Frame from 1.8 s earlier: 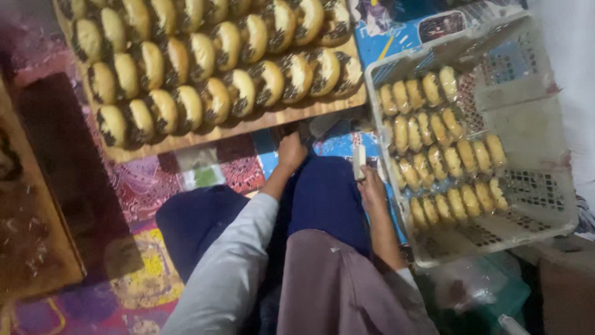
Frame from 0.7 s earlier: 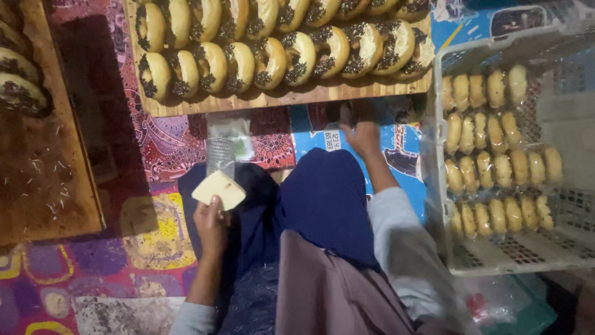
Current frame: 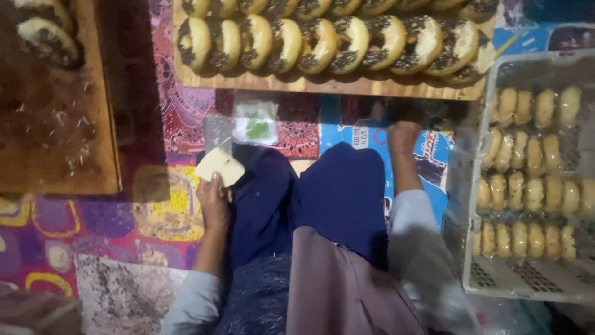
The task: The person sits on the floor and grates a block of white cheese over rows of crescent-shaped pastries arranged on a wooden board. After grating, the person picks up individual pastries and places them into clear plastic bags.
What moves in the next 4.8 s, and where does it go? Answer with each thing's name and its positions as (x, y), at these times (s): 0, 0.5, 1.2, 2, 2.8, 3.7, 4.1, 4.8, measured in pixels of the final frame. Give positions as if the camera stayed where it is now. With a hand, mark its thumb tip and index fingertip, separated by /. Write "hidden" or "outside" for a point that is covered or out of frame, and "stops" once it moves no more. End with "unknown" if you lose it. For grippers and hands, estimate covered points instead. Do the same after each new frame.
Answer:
pale cheese block: (219, 167) (216, 191) (119, 295) (116, 252) (154, 193) (221, 143) (477, 101) (564, 58)
small metal hand grater: (218, 136) (212, 157) (96, 281) (85, 231) (137, 161) (175, 154) (377, 89) (511, 62)
left hand: (214, 173)/(222, 172) (211, 199)/(219, 194) (148, 302)/(127, 304) (114, 258)/(114, 250) (152, 199)/(158, 198) (192, 190)/(199, 184) (361, 135)/(368, 138) (496, 104)/(501, 108)
right hand: (391, 122)/(394, 125) (395, 144)/(396, 133) (203, 266)/(190, 252) (224, 127)/(221, 121) (230, 106)/(234, 93) (217, 146)/(220, 131) (472, 96)/(491, 82) (554, 51)/(588, 43)

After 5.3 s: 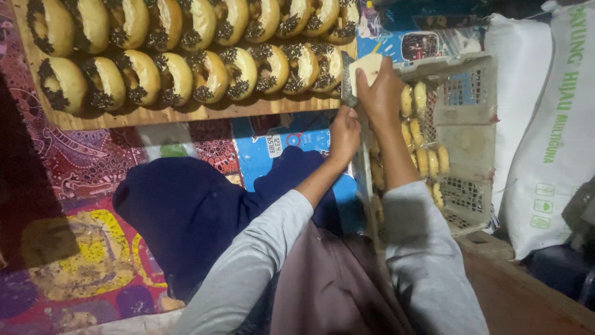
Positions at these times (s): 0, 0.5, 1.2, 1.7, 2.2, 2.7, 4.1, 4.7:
pale cheese block: (366, 73) (363, 56) (367, 89) (362, 66) (378, 67) (347, 67) (332, 69) (317, 46)
small metal hand grater: (350, 82) (348, 113) (350, 86) (348, 96) (337, 114) (335, 73) (310, 81) (309, 67)
left hand: (351, 115)/(356, 115) (345, 148)/(349, 148) (354, 121)/(355, 116) (350, 131)/(352, 130) (334, 147)/(338, 150) (341, 108)/(346, 112) (316, 114)/(322, 117) (321, 101)/(325, 106)
right hand: (359, 69)/(376, 60) (356, 55)/(374, 47) (360, 85)/(375, 77) (357, 66)/(375, 58) (370, 65)/(381, 59) (340, 69)/(359, 57) (326, 69)/(344, 57) (312, 48)/(332, 23)

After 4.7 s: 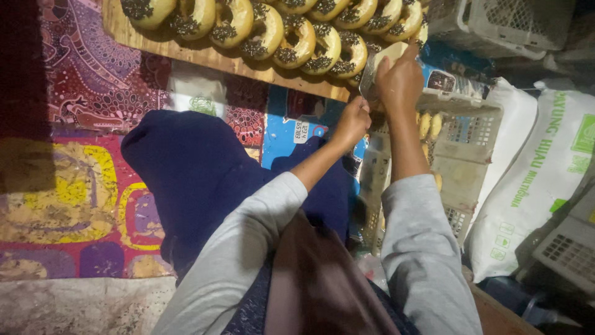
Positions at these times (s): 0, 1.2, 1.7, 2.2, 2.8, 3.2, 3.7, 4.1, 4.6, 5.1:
pale cheese block: (390, 59) (376, 64) (368, 44) (374, 40) (366, 50) (342, 37) (345, 22) (342, 29) (313, 16) (322, 10)
small metal hand grater: (368, 74) (353, 65) (350, 59) (343, 93) (336, 64) (329, 48) (320, 93) (308, 55) (303, 36) (299, 76)
left hand: (367, 108)/(368, 113) (348, 100)/(351, 105) (353, 93)/(354, 98) (335, 129)/(339, 129) (333, 97)/(338, 102) (333, 82)/(336, 84) (313, 123)/(316, 127) (306, 90)/(311, 95) (311, 70)/(314, 74) (299, 108)/(302, 112)
right hand: (385, 59)/(412, 45) (373, 62)/(391, 44) (366, 43)/(385, 24) (373, 39)/(392, 22) (365, 48)/(380, 31) (340, 36)/(357, 15) (344, 15)/outside (339, 25)/(356, 5) (311, 14)/outside (324, 6)/outside

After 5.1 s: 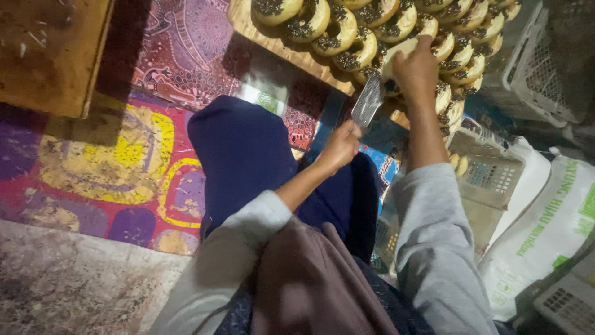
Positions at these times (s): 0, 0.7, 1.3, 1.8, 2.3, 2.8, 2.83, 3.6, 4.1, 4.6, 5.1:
pale cheese block: (399, 56) (384, 52) (376, 29) (395, 23) (366, 17) (364, 1) (366, 0) outside outside outside outside
small metal hand grater: (367, 102) (365, 54) (356, 61) (345, 59) (350, 27) (345, 41) (344, 47) (327, 9) (324, 18) (307, 61) (293, 14)
left hand: (358, 129)/(360, 134) (360, 86)/(363, 90) (354, 95)/(356, 98) (336, 94)/(339, 100) (350, 62)/(353, 64) (344, 77)/(345, 82) (341, 83)/(342, 88) (327, 47)/(331, 47) (327, 48)/(331, 48) (303, 95)/(308, 97) (294, 50)/(299, 55)
right hand: (402, 53)/(420, 40) (383, 48)/(401, 31) (375, 29)/(394, 15) (393, 19)/(406, 5) (367, 17)/outside (363, 4)/outside (363, 4)/outside outside outside outside outside

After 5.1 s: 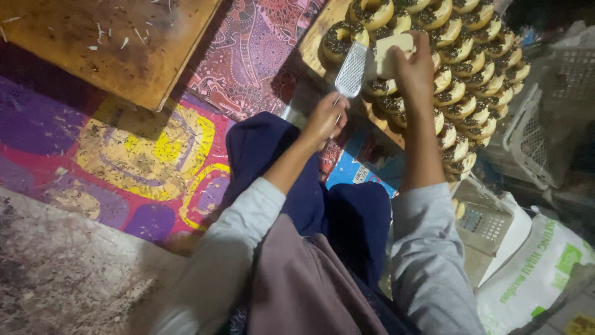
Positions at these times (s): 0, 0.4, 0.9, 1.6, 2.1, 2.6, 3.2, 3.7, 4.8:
pale cheese block: (393, 53) (374, 44) (366, 33) (404, 46) (425, 28) (406, 17) (418, 13) (422, 13) (408, 11)
small metal hand grater: (351, 71) (357, 52) (350, 60) (334, 90) (395, 29) (389, 28) outside outside (391, 28)
left hand: (343, 101)/(346, 106) (352, 86)/(356, 85) (349, 90)/(350, 93) (324, 123)/(327, 126) (385, 64)/(388, 68) (385, 59)/(386, 65) (351, 52)/(356, 49) (356, 8)/(360, 10) (384, 61)/(386, 59)
right hand: (396, 50)/(407, 36) (375, 43)/(395, 26) (371, 29)/(388, 17) (412, 40)/(407, 32) (427, 21)/(440, 11) (409, 14)/(430, 1) (421, 10)/(437, 2) (427, 5)/outside (408, 12)/outside

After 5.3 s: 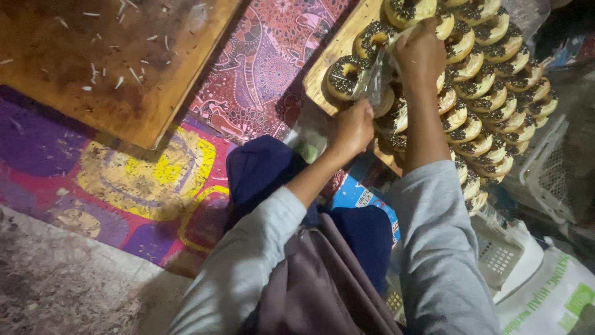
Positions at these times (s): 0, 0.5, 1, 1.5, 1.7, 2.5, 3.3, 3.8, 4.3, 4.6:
pale cheese block: (402, 39) (427, 45) (430, 70) (417, 51) (416, 50) (453, 70) (429, 70) (431, 80) (454, 111) (438, 111)
small metal hand grater: (376, 78) (356, 109) (402, 67) (401, 68) (399, 72) (391, 109) (410, 86) (389, 122) (416, 117) (419, 109)
left hand: (370, 110)/(371, 115) (346, 143)/(349, 149) (389, 99)/(391, 106) (392, 98)/(393, 94) (392, 99)/(393, 101) (377, 143)/(380, 144) (401, 115)/(401, 120) (375, 148)/(375, 155) (397, 145)/(399, 149) (408, 133)/(407, 140)
right hand: (405, 37)/(424, 24) (427, 41)/(447, 27) (430, 64)/(446, 52) (420, 52)/(436, 41) (420, 50)/(436, 38) (457, 64)/(464, 54) (432, 70)/(448, 61) (436, 75)/(450, 66) (456, 106)/(470, 99) (442, 108)/(457, 99)

